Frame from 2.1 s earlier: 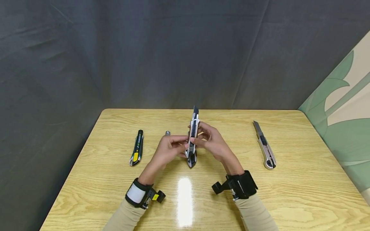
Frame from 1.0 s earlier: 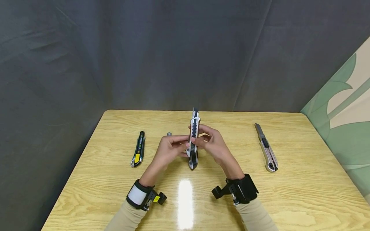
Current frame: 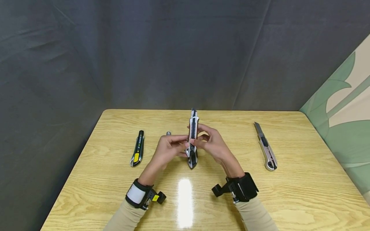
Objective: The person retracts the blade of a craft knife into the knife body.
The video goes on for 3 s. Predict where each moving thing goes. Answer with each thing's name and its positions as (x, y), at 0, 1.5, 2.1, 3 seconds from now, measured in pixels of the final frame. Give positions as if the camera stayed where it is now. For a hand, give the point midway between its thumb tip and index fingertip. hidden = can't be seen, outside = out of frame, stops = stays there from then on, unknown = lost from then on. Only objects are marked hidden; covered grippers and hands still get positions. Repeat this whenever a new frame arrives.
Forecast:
silver and black craft knife: (193, 133) (203, 135) (211, 145) (212, 148)
right hand: (194, 135) (207, 131) (215, 139) (219, 143)

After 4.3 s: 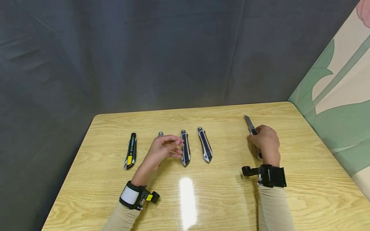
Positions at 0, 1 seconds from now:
silver craft knife with looped end: (255, 139) (231, 135)
right hand: (257, 134) (232, 126)

